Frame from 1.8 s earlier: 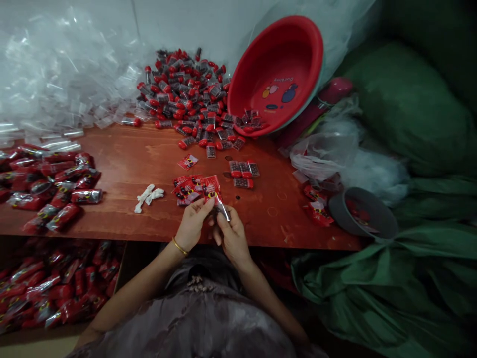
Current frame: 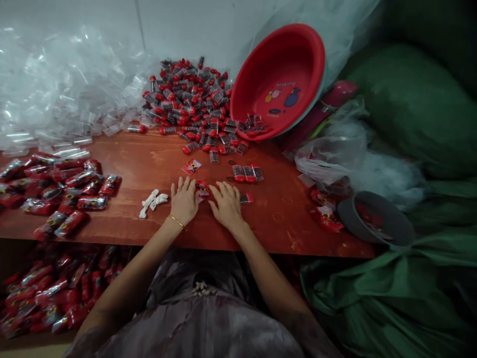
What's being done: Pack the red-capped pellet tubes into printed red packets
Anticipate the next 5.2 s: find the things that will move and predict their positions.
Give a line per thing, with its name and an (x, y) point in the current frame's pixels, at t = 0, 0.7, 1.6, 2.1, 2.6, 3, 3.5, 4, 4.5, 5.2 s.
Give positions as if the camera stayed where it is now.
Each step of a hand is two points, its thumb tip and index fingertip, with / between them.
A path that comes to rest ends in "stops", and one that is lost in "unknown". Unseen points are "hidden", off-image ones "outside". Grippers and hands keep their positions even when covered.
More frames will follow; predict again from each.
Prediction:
printed red packet: hidden (207, 199) (206, 201) (211, 202) (215, 208) (215, 210) (213, 205) (211, 205) (212, 202) (195, 203)
red-capped pellet tube: (245, 199) (245, 199) (245, 199) (239, 196) (233, 228) (231, 225) (230, 218) (227, 220) hidden hidden
left hand: (196, 192)/(195, 181) (213, 195)/(211, 198) (211, 199)/(201, 207) (211, 200)/(206, 205) (219, 208)/(213, 213) (220, 208)/(216, 210) (226, 214)/(224, 214) (227, 212)/(229, 217) (229, 210)/(232, 210) (206, 204)/(214, 211)
right hand: (211, 200)/(210, 187) (226, 206)/(221, 195) (244, 196)/(246, 208) (238, 202)/(240, 198) (239, 230)/(235, 226) (236, 225)/(233, 222) (231, 220)/(228, 219) (226, 223)/(224, 221) (226, 225)/(223, 224) (216, 209)/(218, 214)

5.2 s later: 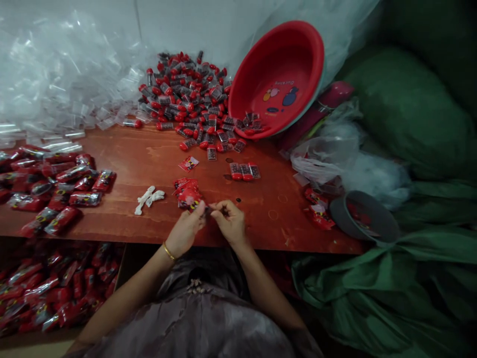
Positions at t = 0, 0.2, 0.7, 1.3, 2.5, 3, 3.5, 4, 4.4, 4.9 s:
printed red packet: (192, 200) (123, 187) (108, 197) stops
printed red packet: (189, 163) (189, 163) (189, 162) (219, 181) (206, 203) (206, 204) (214, 211) (209, 210) (209, 203) (210, 200)
red-capped pellet tube: hidden (235, 170) (230, 194) (233, 192) (233, 192) (231, 207) (234, 229) (227, 225) (222, 219) (221, 216)
left hand: (203, 200)/(211, 208) (126, 176)/(145, 182) (189, 166)/(186, 162) (211, 184)/(210, 181) (209, 202)/(206, 204) (206, 197)/(206, 201) (215, 207)/(213, 209) (220, 211)/(211, 209) (219, 209)/(214, 208) (220, 208)/(225, 211)
right hand: (214, 206)/(215, 210) (228, 178)/(233, 170) (227, 203)/(231, 193) (225, 191)/(227, 183) (218, 206)/(210, 215) (234, 207)/(228, 202) (233, 233)/(237, 242) (226, 229)/(226, 235) (218, 223)/(222, 232) (221, 215)/(217, 222)

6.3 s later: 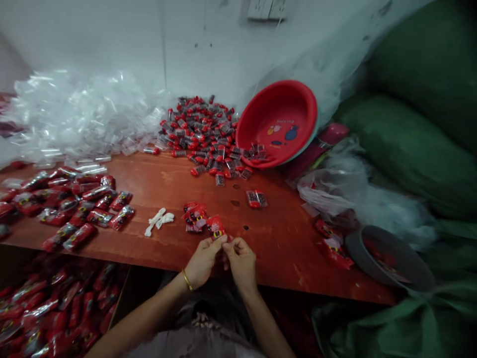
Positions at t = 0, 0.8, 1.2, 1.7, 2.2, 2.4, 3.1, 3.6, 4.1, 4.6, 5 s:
bunch of red-capped pellet tubes: (218, 160) (218, 160) (212, 156) (209, 169) (216, 185) (217, 193) (229, 192) (231, 196) stops
left hand: (227, 236)/(232, 245) (125, 186)/(137, 186) (185, 140)/(174, 126) (201, 155)/(195, 147) (206, 173)/(202, 165) (208, 182)/(204, 172) (203, 232)/(203, 219) (191, 243)/(196, 229) stops
right hand: (223, 241)/(228, 251) (225, 184)/(223, 193) (220, 124)/(229, 121) (211, 144)/(216, 139) (220, 157)/(224, 153) (226, 167)/(227, 164) (210, 220)/(203, 207) (204, 224)/(204, 217) (195, 216)/(201, 210) (191, 210)/(200, 205) (203, 214)/(204, 216)

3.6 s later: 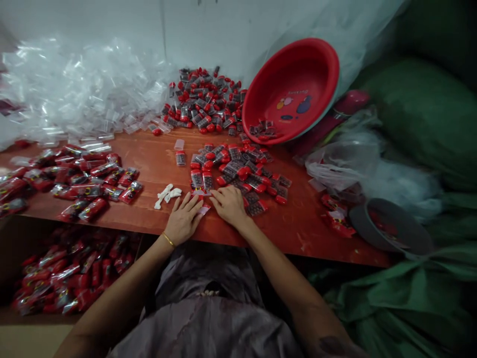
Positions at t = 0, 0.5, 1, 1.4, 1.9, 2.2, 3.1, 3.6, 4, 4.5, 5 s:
printed red packet: hidden hidden hidden hidden (210, 190) (221, 187) (233, 205) (239, 206) (244, 211) (243, 211) (242, 207)
red-capped pellet tube: hidden hidden hidden hidden hidden hidden (265, 205) (272, 213) (260, 236) (257, 228) (257, 221)
left hand: (200, 215)/(204, 202) (199, 214)/(202, 201) (200, 213)/(202, 201) (200, 214)/(203, 201) (202, 190)/(202, 181) (221, 190)/(222, 189) (238, 202)/(231, 207) (242, 202)/(233, 210) (247, 207)/(241, 212) (252, 213)/(245, 211) (254, 219)/(252, 220)
right hand: (212, 198)/(211, 192) (202, 191)/(208, 186) (198, 185)/(207, 181) (210, 189)/(211, 192) (228, 186)/(227, 187) (230, 196)/(227, 192) (258, 206)/(252, 215) (269, 214)/(271, 214) (266, 236)/(260, 236) (260, 230)/(255, 229) (259, 224)/(255, 222)

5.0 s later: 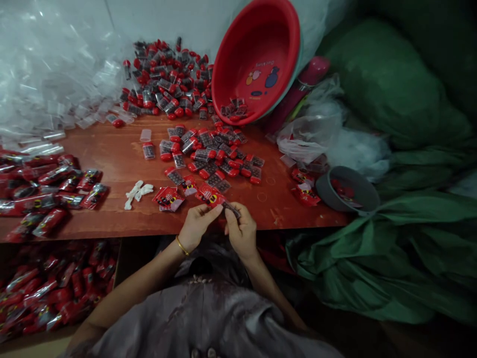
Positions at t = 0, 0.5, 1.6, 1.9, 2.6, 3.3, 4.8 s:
printed red packet: (211, 196) (209, 196) (191, 199) hidden hidden hidden hidden
printed red packet: hidden hidden hidden (184, 189) (184, 189) hidden (205, 179)
left hand: (222, 207)/(222, 207) (223, 206)/(221, 210) (204, 202)/(205, 215) (159, 181)/(165, 188) (162, 179)/(161, 174) (193, 183)/(195, 183) (192, 174)/(191, 158)
right hand: (228, 210)/(226, 209) (220, 210)/(217, 213) (201, 209)/(207, 215) (201, 202)/(205, 204) (223, 202)/(223, 203) (217, 201)/(215, 200) (211, 184)/(208, 194)

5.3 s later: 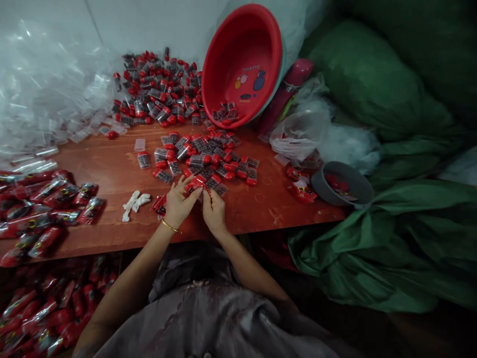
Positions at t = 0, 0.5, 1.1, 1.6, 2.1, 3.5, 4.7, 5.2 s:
printed red packet: (195, 183) (188, 182) (193, 186) (189, 189) (191, 195) hidden (196, 192) (194, 185)
red-capped pellet tube: hidden (214, 194) (211, 207) (212, 209) (213, 213) (205, 188) (211, 209) (209, 202)
left hand: (201, 189)/(202, 184) (194, 182)/(189, 191) (200, 187)/(200, 188) (200, 187)/(199, 191) (202, 196)/(199, 201) unknown
right hand: (204, 191)/(200, 200) (222, 196)/(217, 189) (214, 211)/(213, 214) (215, 214)/(216, 220) (215, 216)/(215, 220) (204, 195)/(203, 194) (213, 209)/(213, 216) (211, 205)/(210, 211)

